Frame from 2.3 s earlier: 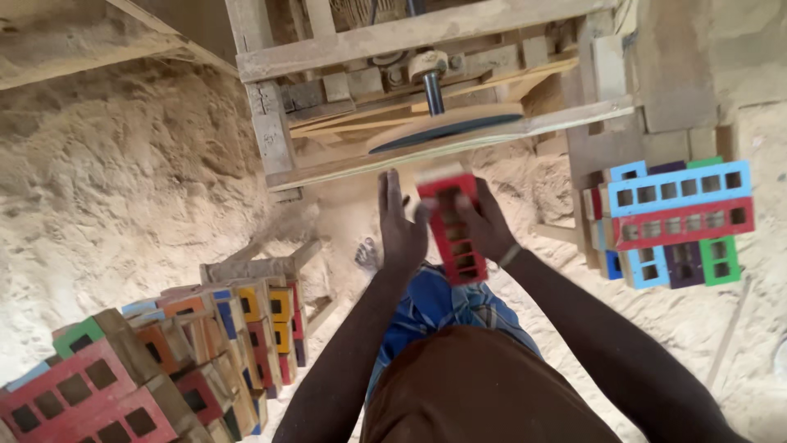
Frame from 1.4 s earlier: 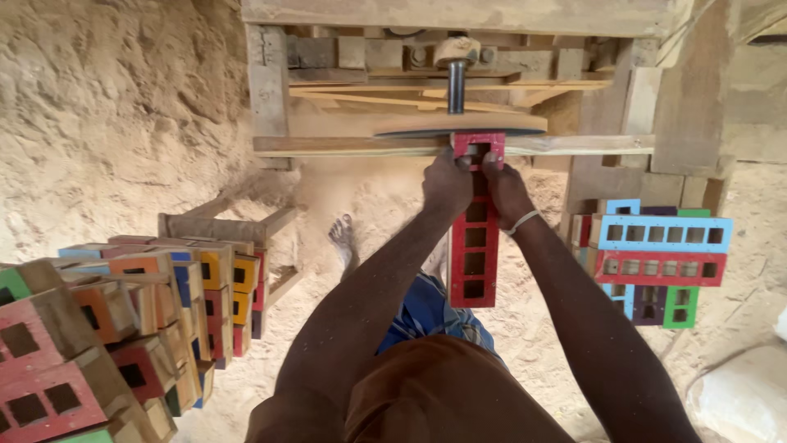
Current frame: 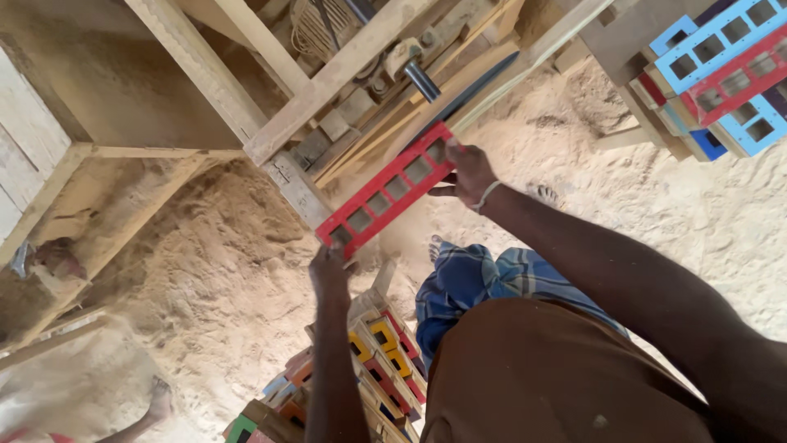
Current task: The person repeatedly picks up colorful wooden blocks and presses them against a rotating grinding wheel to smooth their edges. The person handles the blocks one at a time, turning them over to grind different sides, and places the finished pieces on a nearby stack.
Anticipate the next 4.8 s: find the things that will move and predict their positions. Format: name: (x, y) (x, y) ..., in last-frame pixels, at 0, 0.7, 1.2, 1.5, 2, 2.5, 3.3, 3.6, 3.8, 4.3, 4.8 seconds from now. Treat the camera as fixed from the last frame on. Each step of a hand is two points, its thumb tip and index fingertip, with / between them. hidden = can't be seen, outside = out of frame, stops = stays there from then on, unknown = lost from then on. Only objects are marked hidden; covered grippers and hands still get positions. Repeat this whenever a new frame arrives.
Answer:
red wooden block with square holes: (387, 193) (486, 106) (543, 60) (565, 123) (450, 180) (411, 165) (517, 68) (531, 56) (554, 78) (490, 160) (419, 177)
left hand: (338, 243)/(339, 235) (424, 167)/(428, 166) (468, 137)/(462, 132) (467, 201)/(436, 181) (389, 237)/(385, 226) (365, 207)/(367, 198) (446, 123)/(447, 125) (462, 111)/(458, 114) (475, 158)/(443, 146) (423, 211)/(402, 200) (367, 229)/(358, 220)
right hand: (450, 138)/(439, 150) (559, 41)/(542, 58) outside/(594, 6) (650, 80)/(627, 68) (515, 113)/(498, 115) (472, 99)/(461, 103) outside/(573, 1) outside outside/(613, 14) (590, 97)/(564, 88) (491, 114)/(480, 106)

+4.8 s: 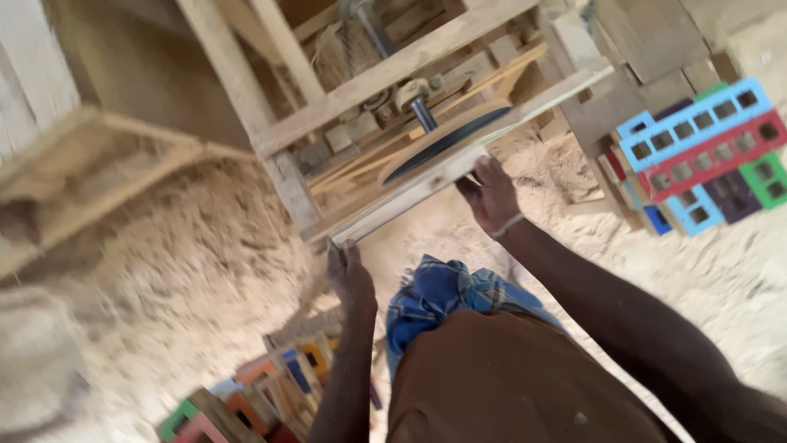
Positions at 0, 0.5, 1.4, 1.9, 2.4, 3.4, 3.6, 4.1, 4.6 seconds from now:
red wooden block with square holes: (409, 197) (420, 171) (729, 177) (763, 180) (747, 183) (715, 190) stops
light blue wooden block with square holes: hidden hidden hidden hidden outside (459, 247) (447, 238) (451, 232) (502, 200)
left hand: (350, 240)/(343, 231) (352, 221)/(354, 220) (563, 255)/(544, 233) (425, 331)/(404, 309) outside (430, 233)/(409, 213) (415, 207)/(411, 201) (420, 195)/(417, 200) (470, 163)/(465, 170)
right hand: (480, 158)/(472, 151) (480, 137)/(477, 138) (701, 166)/(698, 163) (737, 170)/(748, 184) unknown

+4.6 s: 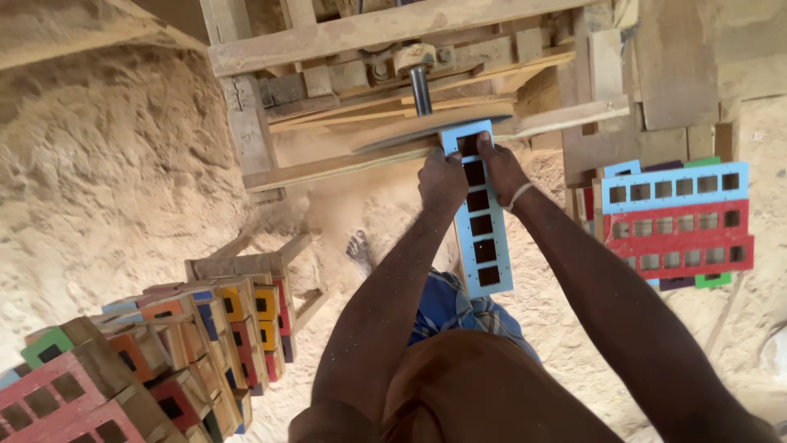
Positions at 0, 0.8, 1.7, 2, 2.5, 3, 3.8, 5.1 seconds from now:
light blue wooden block with square holes: (477, 208) (322, 182) (413, 163) (459, 152) (503, 179) (453, 255) (427, 222) (328, 181)
left hand: (458, 154)/(451, 158) (248, 209)/(260, 205) (335, 181)/(341, 180) (377, 172)/(381, 170) (398, 207)/(388, 181) (413, 259)/(413, 234) (405, 161)/(402, 171) (254, 217)/(264, 212)
right hand: (481, 128)/(461, 151) (407, 163)/(394, 164) (492, 148)/(479, 148) (540, 137)/(522, 137) (583, 168)/(577, 153) (445, 261)/(462, 218) (431, 145)/(426, 164) (411, 165)/(398, 167)

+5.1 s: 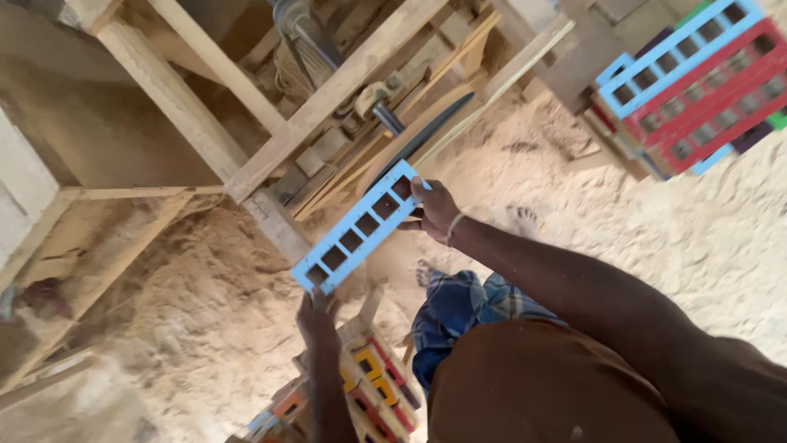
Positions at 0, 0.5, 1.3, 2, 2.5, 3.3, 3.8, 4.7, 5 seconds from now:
light blue wooden block with square holes: (358, 230) (386, 202) (481, 112) (364, 205) (421, 153) (716, 83) (725, 62) stops
red wooden block with square holes: outside outside outside outside outside hidden hidden outside (293, 358)
left hand: (320, 292)/(326, 284) (342, 256)/(348, 254) (424, 182)/(424, 183) (317, 260)/(329, 259) (366, 218)/(372, 217) (627, 270)/(643, 247) (558, 299)/(550, 275) (216, 442)/outside (321, 342)/(256, 363)
right hand: (417, 178)/(409, 186) (442, 151)/(434, 160) (545, 54)/(531, 73) (425, 154)/(423, 151) (468, 117)/(473, 115) (670, 89)/(716, 59) (665, 100)/(703, 57) (465, 228)/(449, 216) (447, 281)/(422, 269)

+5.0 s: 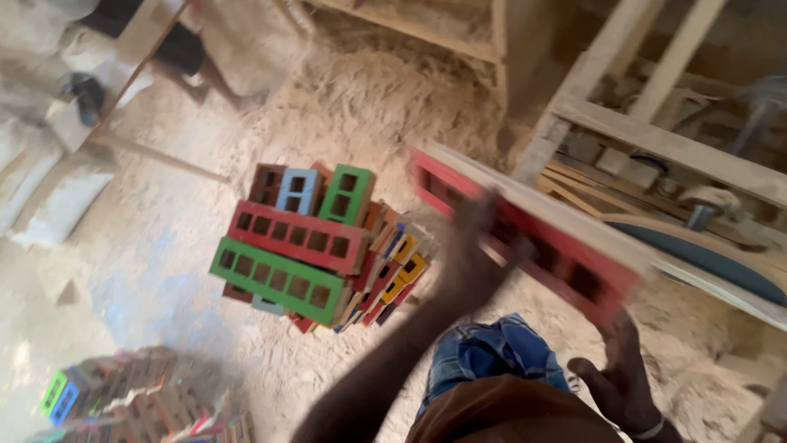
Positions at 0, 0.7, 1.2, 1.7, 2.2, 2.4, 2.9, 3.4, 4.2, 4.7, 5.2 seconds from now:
red wooden block with square holes: (526, 234) (583, 315) (596, 328) (657, 357) (597, 302) (556, 253) (571, 248) (660, 294) (660, 338) (570, 316) (630, 349)
left hand: (519, 250)/(493, 200) (599, 266)/(601, 267) (621, 267)/(615, 265) (680, 296)/(668, 295) (512, 266)/(506, 242) (475, 226)/(480, 228) (502, 213)/(506, 217) (575, 254)/(579, 256) (634, 319)/(644, 304) (592, 257)/(587, 259) (653, 292)/(638, 290)
right hand: (583, 350)/(584, 321) (633, 274)/(604, 281) (644, 277)/(616, 286) (713, 299)/(671, 310) (676, 336)/(679, 322) (644, 294)/(628, 283) (649, 290)/(628, 281) (763, 344)/(737, 326) (637, 354)/(683, 340) (613, 270)/(591, 278) (680, 303)/(651, 309)

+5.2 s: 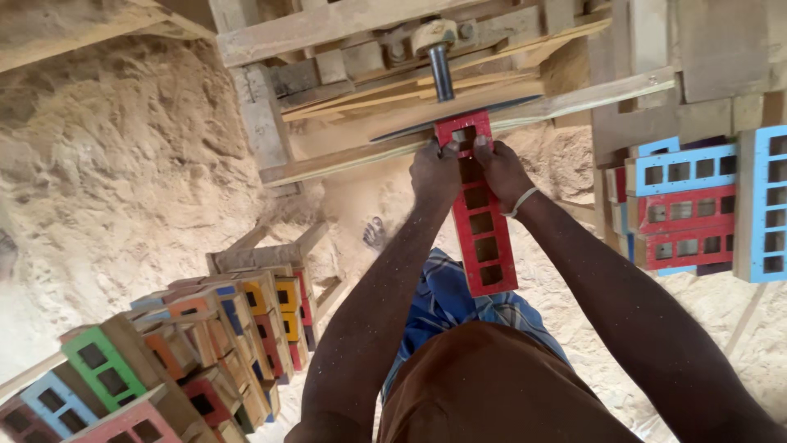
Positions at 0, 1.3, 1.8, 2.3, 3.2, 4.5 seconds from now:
red wooden block with square holes: (476, 204) (352, 165) (426, 147) (501, 129) (510, 202) (393, 157)
left hand: (455, 144)/(447, 147) (278, 192)/(287, 187) (346, 176)/(350, 168) (416, 155)/(418, 156) (411, 235)/(387, 200) (320, 180)/(324, 174)
right hand: (478, 136)/(468, 154) (437, 140)/(421, 149) (515, 124)/(491, 129) (597, 95)/(571, 94) (631, 203)/(599, 181) (477, 125)/(475, 136)

